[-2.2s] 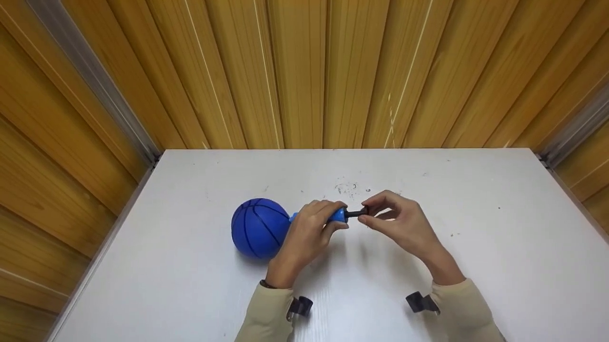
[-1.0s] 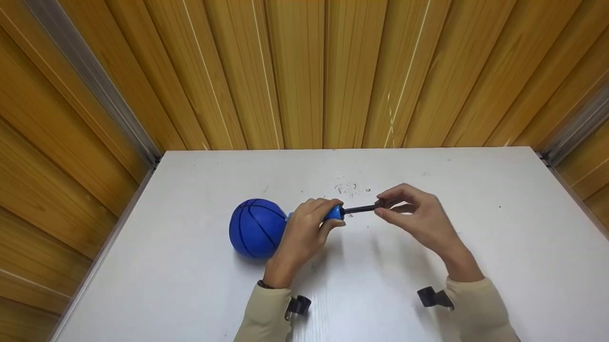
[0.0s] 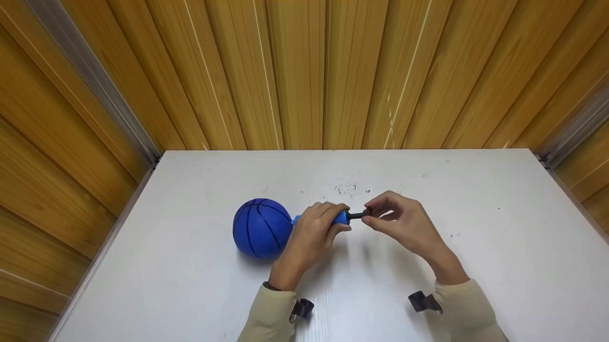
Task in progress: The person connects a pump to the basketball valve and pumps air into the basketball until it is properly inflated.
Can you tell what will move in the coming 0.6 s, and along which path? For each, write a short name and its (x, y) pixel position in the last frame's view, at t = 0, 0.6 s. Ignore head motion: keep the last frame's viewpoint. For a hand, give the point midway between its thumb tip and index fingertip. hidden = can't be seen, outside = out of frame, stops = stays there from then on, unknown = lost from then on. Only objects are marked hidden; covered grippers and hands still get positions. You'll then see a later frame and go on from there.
right hand: (370, 217) (389, 209)

